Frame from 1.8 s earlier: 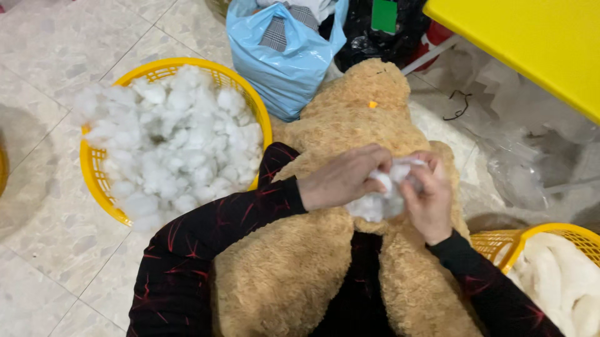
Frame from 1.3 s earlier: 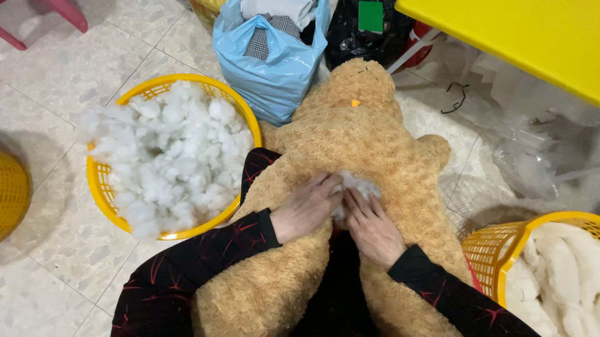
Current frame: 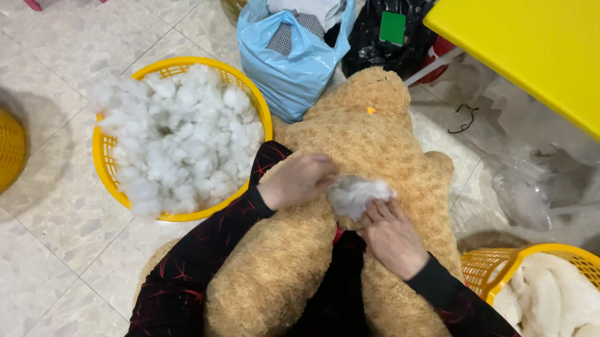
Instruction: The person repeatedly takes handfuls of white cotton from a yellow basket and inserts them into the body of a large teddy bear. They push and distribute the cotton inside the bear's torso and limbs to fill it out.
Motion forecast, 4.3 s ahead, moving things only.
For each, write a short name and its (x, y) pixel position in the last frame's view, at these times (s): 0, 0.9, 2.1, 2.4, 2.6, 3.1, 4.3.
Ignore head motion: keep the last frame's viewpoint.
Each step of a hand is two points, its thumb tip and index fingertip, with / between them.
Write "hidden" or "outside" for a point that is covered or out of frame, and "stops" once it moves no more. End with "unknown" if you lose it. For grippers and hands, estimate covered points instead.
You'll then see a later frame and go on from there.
large tan teddy bear: (361, 178) (345, 164) (345, 164) (345, 164) (345, 164) (345, 164) (360, 178)
handful of white cotton: hidden hidden (163, 110) (136, 100) (137, 95) (240, 103) (349, 195)
left hand: (331, 184)/(332, 179) (209, 150)/(204, 141) (166, 106)/(167, 98) (141, 96)/(145, 88) (137, 93)/(138, 80) (219, 109)/(234, 90) (339, 241)/(337, 210)
right hand: (364, 234)/(367, 211) (226, 169)/(225, 151) (209, 133)/(223, 100) (212, 118)/(225, 95) (209, 120)/(218, 82) (257, 110)/(240, 95) (364, 205)/(370, 194)

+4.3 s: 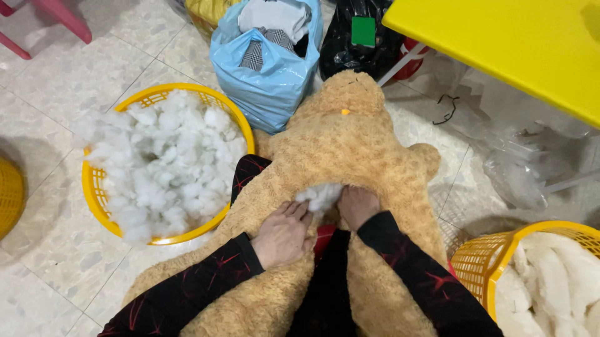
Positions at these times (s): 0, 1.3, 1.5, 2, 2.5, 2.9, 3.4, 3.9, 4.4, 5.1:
large tan teddy bear: (333, 178) (331, 179) (329, 170) (327, 173) (307, 169) (307, 169) (307, 169) (325, 178) (335, 173) (326, 177)
handful of white cotton: hidden hidden hidden hidden hidden hidden (213, 121) (322, 186) (329, 196) hidden
left hand: (313, 240)/(310, 211) (298, 177)/(267, 150) (313, 196)/(280, 149) (299, 175)/(280, 157) (176, 147)/(168, 140) (182, 148)/(175, 138) (209, 127)/(211, 111) (324, 213)/(327, 200) (319, 220)/(308, 206) (162, 131)/(150, 123)
right hand: (342, 203)/(348, 193) (364, 171)/(391, 141) (348, 173)/(368, 125) (352, 160)/(361, 141) (256, 174)/(250, 146) (225, 186)/(222, 170) (225, 144)/(228, 100) (342, 209)/(333, 196) (350, 211)/(350, 201) (326, 191)/(314, 143)

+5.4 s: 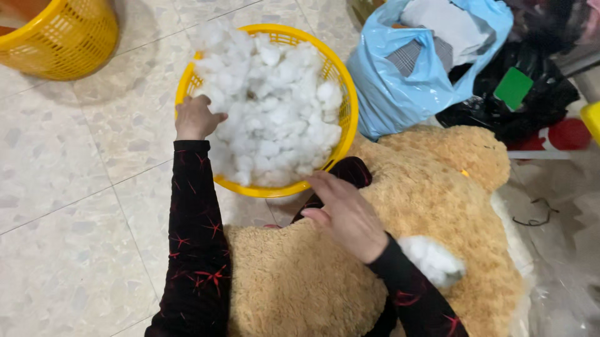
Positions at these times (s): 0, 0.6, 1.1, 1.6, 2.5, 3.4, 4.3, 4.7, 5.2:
large tan teddy bear: (417, 225) (417, 225) (417, 225) (417, 225) (426, 240) (409, 236) (409, 236) (416, 235) (426, 238)
handful of white cotton: hidden (261, 116) (278, 107) (427, 185) (433, 272) hidden hidden hidden hidden
handful of white cotton: hidden hidden hidden hidden hidden hidden (449, 242) (438, 267) (440, 268)
left hand: (226, 120)/(208, 104) (260, 124)/(254, 106) (283, 113)/(284, 93) (411, 198)/(432, 164) (408, 294)/(418, 261) (271, 139)/(274, 133) (434, 260)/(439, 229) (410, 302)/(426, 291) (392, 295)/(397, 267)
right hand: (308, 214)/(312, 176) (293, 201)/(300, 175) (309, 192)/(328, 151) (418, 210)/(442, 170) (425, 294)/(451, 273) (377, 218)/(384, 181) (471, 265)/(470, 250) (413, 298)/(421, 287) (415, 292)/(431, 266)

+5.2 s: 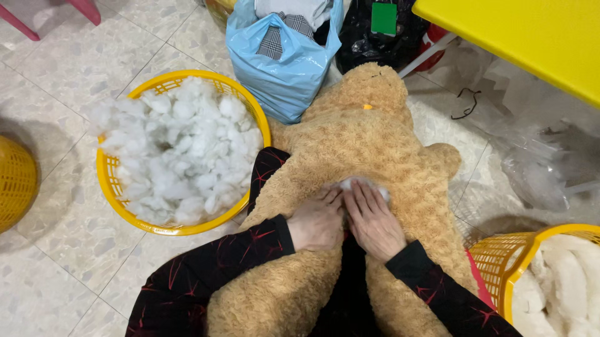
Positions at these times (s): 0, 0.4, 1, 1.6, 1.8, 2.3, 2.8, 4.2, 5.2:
large tan teddy bear: (354, 173) (353, 175) (334, 175) (334, 175) (334, 175) (334, 175) (334, 175) (351, 172) (322, 170)
handful of white cotton: hidden hidden hidden hidden hidden (165, 178) (249, 153) hidden hidden
left hand: (338, 233)/(333, 208) (349, 199)/(351, 175) (179, 164)/(178, 164) (162, 181)/(163, 183) (195, 189)/(184, 193) (160, 182)/(164, 173) (242, 156)/(241, 132) (343, 154)/(354, 119) (220, 193)/(225, 186)
right hand: (352, 220)/(350, 190) (354, 197)/(357, 171) (272, 208)/(260, 195) (218, 186)/(218, 183) (219, 187)/(219, 184) (218, 183)/(214, 175) (253, 157)/(246, 144) (380, 162)/(374, 122) (225, 173)/(225, 157)

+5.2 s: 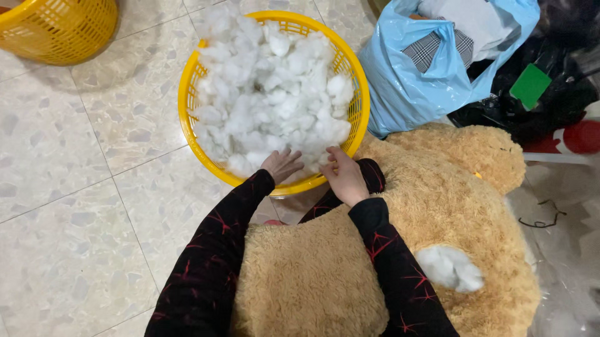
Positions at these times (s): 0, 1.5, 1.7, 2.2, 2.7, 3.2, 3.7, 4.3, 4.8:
large tan teddy bear: (431, 234) (449, 248) (447, 249) (443, 240) (427, 237) stops
handful of white cotton: hidden hidden hidden hidden hidden hidden hidden (313, 120) (357, 107)
left hand: (287, 168)/(295, 163) (441, 315)/(472, 304) (434, 300)/(454, 290) (460, 237)/(503, 215) (352, 131)/(350, 108) (278, 127)/(278, 120) (247, 123)/(245, 121) (310, 117)/(303, 110) (306, 135)/(305, 131)
right hand: (322, 168)/(329, 150) (445, 276)/(454, 273) (441, 310)/(445, 296) (479, 248)/(512, 220) (436, 249)/(450, 215) (326, 174)/(336, 138) (333, 171)/(339, 150) (301, 138)/(320, 97) (344, 121)/(349, 104)

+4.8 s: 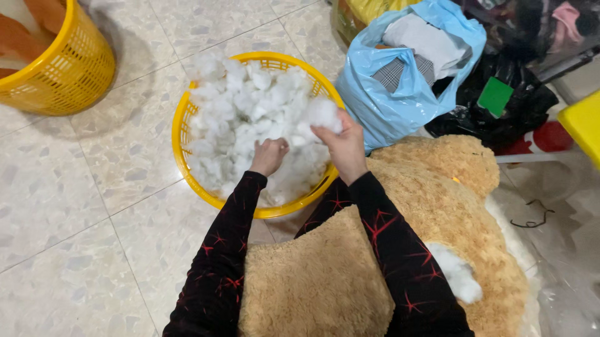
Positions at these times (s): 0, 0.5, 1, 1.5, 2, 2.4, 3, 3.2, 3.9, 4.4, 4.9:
large tan teddy bear: (412, 234) (412, 234) (421, 233) (418, 230) (426, 230) (413, 233) (413, 230) (411, 233) (399, 219) (419, 230) (418, 229)
handful of white cotton: (322, 115) (492, 257) (422, 251) hidden hidden hidden hidden hidden hidden hidden hidden
left hand: (288, 150)/(287, 147) (425, 210)/(424, 199) (478, 259)/(497, 227) (415, 249)/(461, 206) (435, 222)/(472, 190) (415, 283)/(443, 241) (413, 249)/(423, 231) (427, 253)/(423, 237) (390, 221)/(380, 171) (414, 212)/(399, 182) (423, 273)/(435, 214)
right hand: (312, 129)/(315, 114) (482, 268)/(496, 253) (423, 278)/(428, 274) (456, 258)/(466, 215) (469, 263)/(481, 234) (434, 264)/(436, 251) (438, 241)/(442, 238) (436, 254)/(438, 250) (430, 223)/(452, 202) (467, 233)/(497, 218) (429, 251)/(475, 214)

